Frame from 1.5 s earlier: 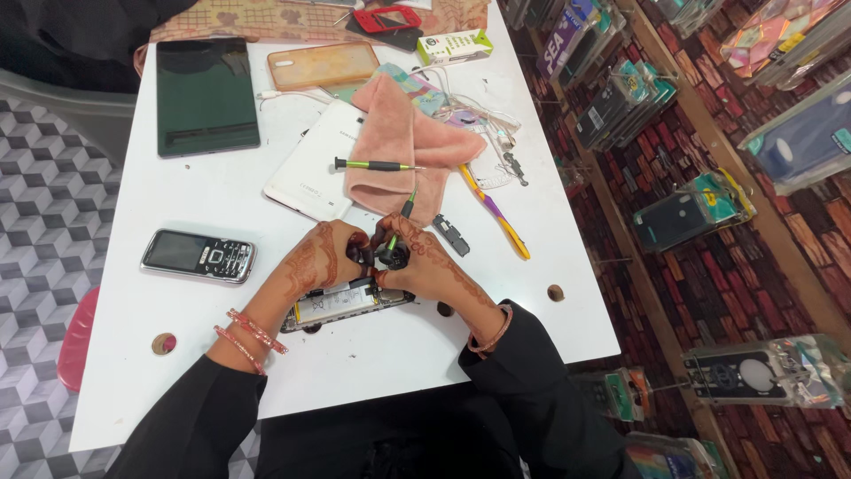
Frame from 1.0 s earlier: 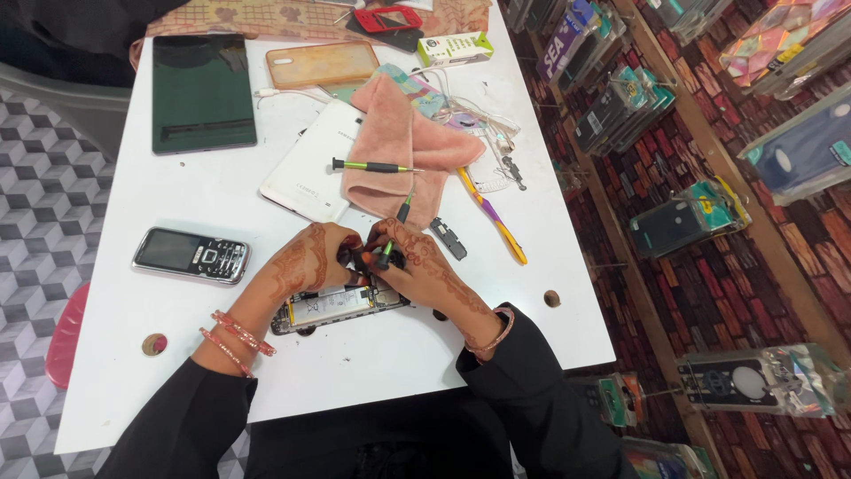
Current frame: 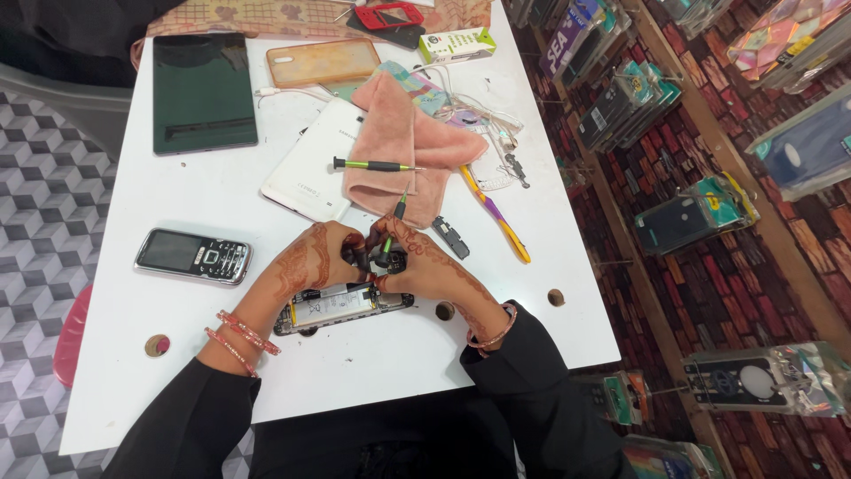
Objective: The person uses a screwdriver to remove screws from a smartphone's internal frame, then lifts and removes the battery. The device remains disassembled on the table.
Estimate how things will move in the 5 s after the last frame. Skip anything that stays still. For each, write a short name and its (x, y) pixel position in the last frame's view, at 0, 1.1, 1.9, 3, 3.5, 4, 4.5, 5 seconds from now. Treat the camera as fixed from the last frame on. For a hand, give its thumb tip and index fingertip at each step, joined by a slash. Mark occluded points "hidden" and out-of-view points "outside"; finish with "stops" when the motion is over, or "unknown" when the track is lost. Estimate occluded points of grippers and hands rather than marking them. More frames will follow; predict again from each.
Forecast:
opened smartphone with exposed battery: (343, 302) (345, 296) (343, 288) (337, 332) (340, 287) stops
green and black precision screwdriver: (394, 228) (491, 199) (485, 200) (479, 203) (477, 200) (476, 205) (489, 203) (425, 226)
small black plastic phone cover plate: (451, 236) (447, 237) hidden (430, 243) (446, 232) (448, 232) (450, 231) (397, 266)
left hand: (361, 282)/(357, 260) (381, 308)/(381, 250) (399, 311)/(386, 240) (294, 312)/(351, 262) (305, 308)/(289, 246) (348, 325)/(339, 251) (355, 311)/(337, 246) (351, 317)/(335, 249)
right hand: (376, 285)/(370, 240) (457, 220)/(472, 198) (453, 223)/(461, 199) (449, 222)/(456, 198) (416, 243)/(451, 209) (419, 258)/(464, 184) (429, 253)/(468, 202) (398, 300)/(396, 230)

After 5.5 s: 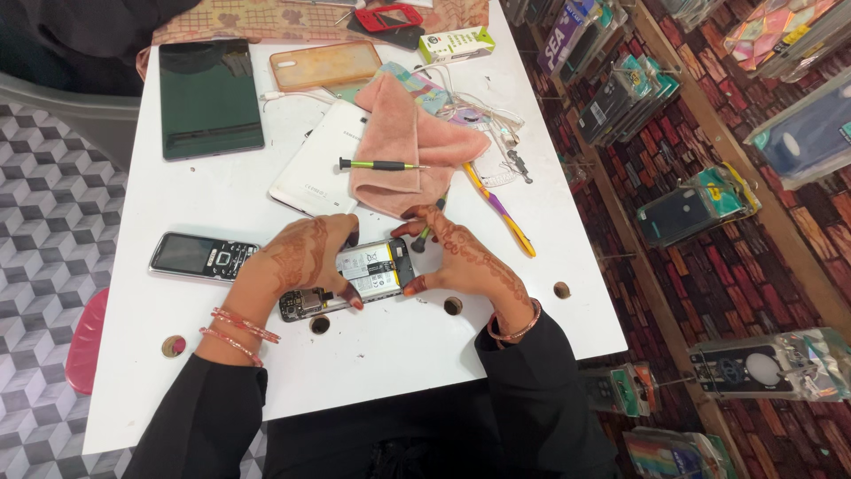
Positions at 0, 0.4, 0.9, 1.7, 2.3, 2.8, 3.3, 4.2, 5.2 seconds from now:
opened smartphone with exposed battery: (344, 279) (341, 280) (341, 280) (341, 280) (341, 280) (341, 280) (341, 280) (339, 279) (335, 257)
green and black precision screwdriver: (431, 221) (430, 224) (430, 217) (428, 219) (435, 204) (443, 222) (435, 216) (452, 200) (431, 212)
small black plastic phone cover plate: (402, 262) (404, 267) (402, 266) (401, 273) (396, 268) (396, 268) (396, 268) (397, 269) (393, 245)
left hand: (358, 309)/(343, 246) (349, 226)/(357, 209) (363, 224)/(363, 215) (356, 230)/(362, 215) (366, 219)/(371, 209) (389, 229)/(393, 227) (387, 220)/(381, 233) (411, 282)/(385, 225) (393, 279)/(382, 220)
right hand: (408, 297)/(405, 219) (403, 258)/(411, 237) (400, 248)/(411, 224) (397, 253)/(408, 228) (388, 229)/(408, 208) (401, 227)/(407, 219) (402, 226)/(401, 211) (416, 214)/(425, 200) (429, 239)/(414, 215)

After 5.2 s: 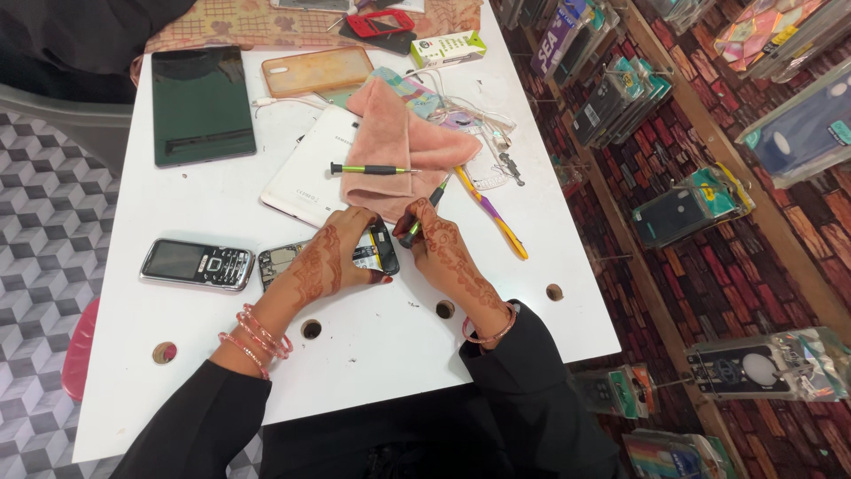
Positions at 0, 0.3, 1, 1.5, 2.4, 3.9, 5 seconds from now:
green and black precision screwdriver: (424, 214) (417, 221) (414, 225) (461, 210) (428, 197) (405, 216) (403, 217)
left hand: (386, 282)/(375, 223) (388, 272)/(375, 239) (389, 271)/(373, 237) (387, 271)/(375, 238) (374, 300)/(376, 255) (363, 306)/(371, 258) (377, 296)/(381, 258)
right hand: (423, 241)/(407, 218) (418, 247)/(400, 234) (418, 252)/(396, 242) (466, 202)/(440, 185) (419, 211)/(468, 161) (414, 242)/(416, 183) (414, 242)/(413, 182)

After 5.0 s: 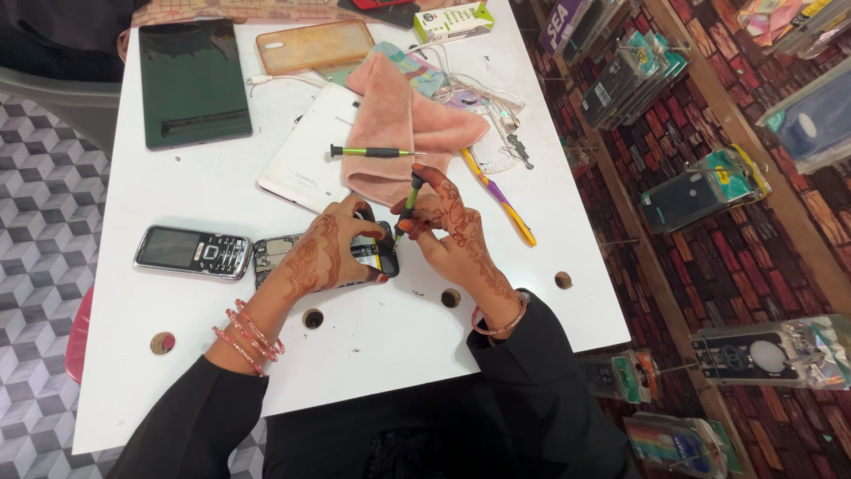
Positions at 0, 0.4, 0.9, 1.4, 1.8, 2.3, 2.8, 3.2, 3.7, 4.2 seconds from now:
green and black precision screwdriver: (410, 204) (410, 203) (431, 196) (414, 206) (414, 206) (409, 214) (404, 221) stops
left hand: (382, 286)/(387, 247) (395, 267)/(385, 242) (390, 263)/(380, 241) (388, 273)/(379, 239) (390, 274)/(378, 235) (387, 271)/(380, 235) (374, 257)/(379, 231) (373, 251)/(375, 232) (377, 253)/(376, 233) (377, 255)/(384, 238)
right hand: (421, 230)/(420, 167) (416, 226)/(423, 167) (421, 209)/(457, 162) (408, 227)/(424, 175) (407, 228)/(423, 176) (414, 228)/(416, 183) (405, 232)/(419, 197) (397, 239)/(403, 201) (406, 231)/(412, 201) (402, 236)/(405, 207)

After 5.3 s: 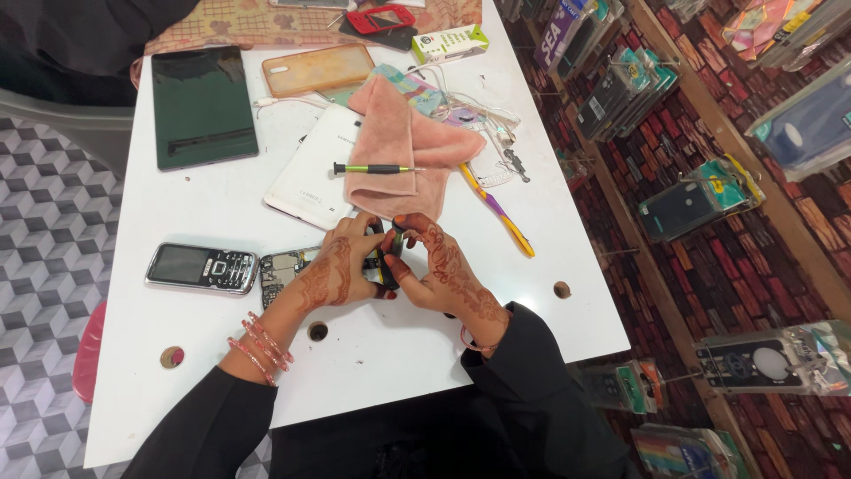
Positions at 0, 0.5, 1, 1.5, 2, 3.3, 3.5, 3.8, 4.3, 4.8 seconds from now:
green and black precision screwdriver: (396, 241) (397, 239) (399, 236) (399, 237) (397, 236) (410, 228) (410, 229) (411, 231) (434, 224) (414, 223)
left hand: (395, 302)/(392, 251) (396, 302)/(393, 251) (396, 303)/(392, 250) (397, 301)/(395, 251) (396, 301)/(398, 248) (347, 223)/(344, 210) (352, 223)/(360, 212) (355, 224)/(369, 218) (348, 215)/(359, 206) (365, 226)/(365, 217)
right hand: (393, 261)/(396, 222) (394, 259)/(398, 219) (395, 255)/(399, 214) (395, 255)/(399, 214) (395, 254)/(397, 215) (411, 244)/(416, 214) (406, 244)/(416, 216) (390, 256)/(420, 215) (407, 234)/(447, 205) (405, 238)/(421, 205)

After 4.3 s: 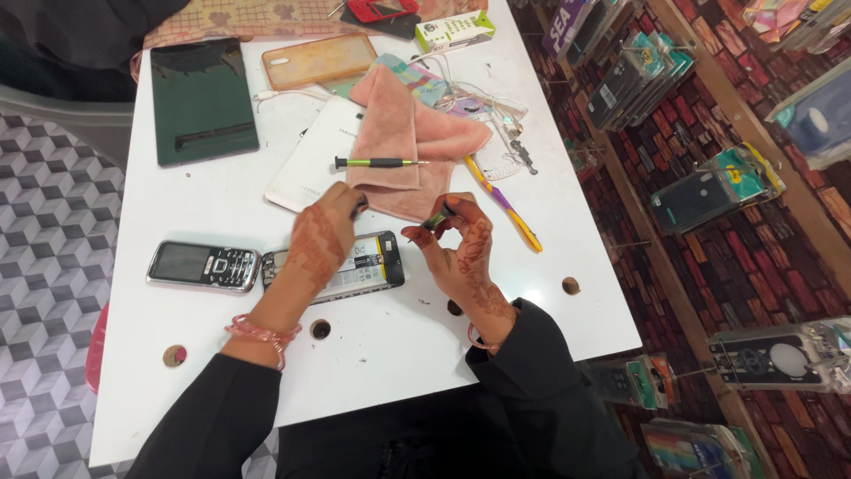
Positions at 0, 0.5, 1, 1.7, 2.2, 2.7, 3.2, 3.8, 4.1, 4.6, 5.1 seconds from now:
green and black precision screwdriver: (436, 220) (417, 219) (414, 220) (419, 222) (419, 237) (418, 233) (407, 230) (402, 231) (400, 233) (408, 233) (399, 234)
left hand: (350, 211)/(361, 201) (368, 222)/(368, 213) (372, 217)/(366, 213) (384, 216)/(378, 213) (384, 225)/(385, 220) (394, 228)/(391, 224) (390, 296)/(374, 239) stops
right hand: (409, 231)/(449, 201) (407, 234)/(423, 200) (404, 237)/(420, 205) (401, 243)/(431, 203) (398, 234)/(398, 220) (405, 236)/(404, 220) (412, 237)/(394, 218) (409, 237)/(390, 218) (402, 241)/(388, 222) (406, 246)/(402, 235) (412, 239)/(394, 229)

